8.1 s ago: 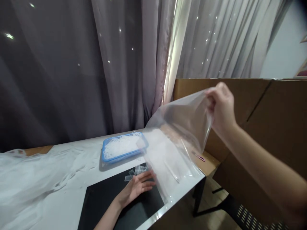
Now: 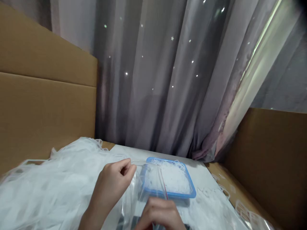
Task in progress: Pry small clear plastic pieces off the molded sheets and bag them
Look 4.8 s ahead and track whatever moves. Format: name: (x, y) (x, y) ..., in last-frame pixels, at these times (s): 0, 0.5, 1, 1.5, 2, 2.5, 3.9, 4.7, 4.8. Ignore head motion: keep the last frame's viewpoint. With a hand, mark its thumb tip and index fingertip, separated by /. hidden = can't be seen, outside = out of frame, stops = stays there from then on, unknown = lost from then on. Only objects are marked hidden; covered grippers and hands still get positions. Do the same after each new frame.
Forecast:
clear plastic zip bag: (139, 198) (148, 179) (149, 188) (151, 189) (151, 190) (150, 193) outside (117, 224) (119, 223)
blue plastic basket: (168, 180) (168, 180) (168, 180) (168, 180) (168, 180) (169, 180) outside outside outside
bunch of small clear plastic pieces: (168, 178) (168, 178) (168, 178) (168, 178) (168, 178) (168, 178) outside outside outside
left hand: (129, 168)/(119, 176) (134, 165)/(124, 175) (146, 165)/(140, 171) (154, 165)/(147, 175) (155, 165)/(148, 175) (155, 165)/(147, 175) (175, 204)/(169, 218) (180, 209)/(176, 210) (179, 208)/(175, 208)
right hand: outside (164, 179)/(166, 161) (169, 172)/(167, 166) (174, 169)/(173, 162) (174, 177)/(173, 163) (186, 177)/(188, 181) outside unknown

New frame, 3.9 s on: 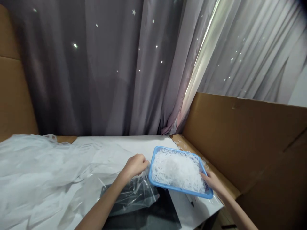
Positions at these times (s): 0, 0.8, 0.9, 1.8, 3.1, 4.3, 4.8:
clear plastic zip bag: (115, 193) (98, 193) (100, 193) (97, 188) (97, 190) (94, 191) (95, 189)
blue plastic basket: (179, 172) (179, 187) (178, 190) (172, 196) (170, 194) stops
bunch of small clear plastic pieces: (177, 170) (177, 185) (176, 188) (175, 193) (173, 188) stops
left hand: (146, 162)/(142, 171) (150, 166)/(148, 168) (150, 166)/(147, 168) (146, 168)/(144, 167) (139, 187)/(136, 194) (137, 175)/(134, 181) (154, 176)/(150, 182)

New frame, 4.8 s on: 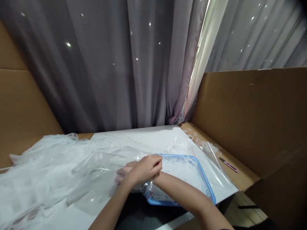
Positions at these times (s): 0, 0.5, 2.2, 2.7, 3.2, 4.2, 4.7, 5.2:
clear plastic zip bag: (106, 177) (103, 173) (104, 174) (104, 172) stops
bunch of small clear plastic pieces: (178, 175) (178, 175) (178, 175) (178, 175) (166, 180) (170, 177) stops
left hand: (160, 164)/(157, 170) (151, 161)/(145, 165) (158, 163)/(154, 169) (155, 160)/(150, 164) (155, 160)/(150, 164) (153, 160)/(150, 164) (154, 160)/(150, 164) (150, 158)/(146, 163)

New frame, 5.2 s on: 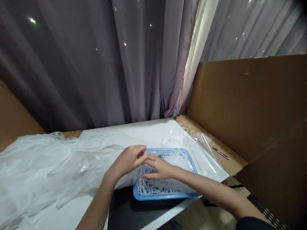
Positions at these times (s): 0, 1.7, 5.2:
clear plastic zip bag: (91, 174) (95, 166) (101, 163)
left hand: (144, 154)/(140, 159) (139, 154)/(135, 159) (144, 164)/(143, 170)

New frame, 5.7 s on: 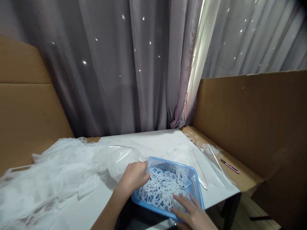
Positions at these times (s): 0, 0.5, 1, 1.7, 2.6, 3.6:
clear plastic zip bag: (119, 162) (122, 167) (123, 166) (120, 168) (116, 168) (123, 172)
blue plastic basket: (168, 190) (174, 187) (170, 181) stops
bunch of small clear plastic pieces: (164, 188) (164, 188) (164, 188) (151, 182) (129, 177) (118, 170)
left hand: (145, 170)/(144, 173) (129, 191)/(126, 197) (138, 197)/(137, 209) (139, 192)/(136, 207) (134, 191)/(137, 201) (148, 195)/(149, 206)
right hand: (179, 223)/(170, 209) (184, 205)/(177, 198) (172, 195)/(172, 171) (159, 181)/(157, 179) (124, 178)/(122, 179) (115, 181)/(112, 162)

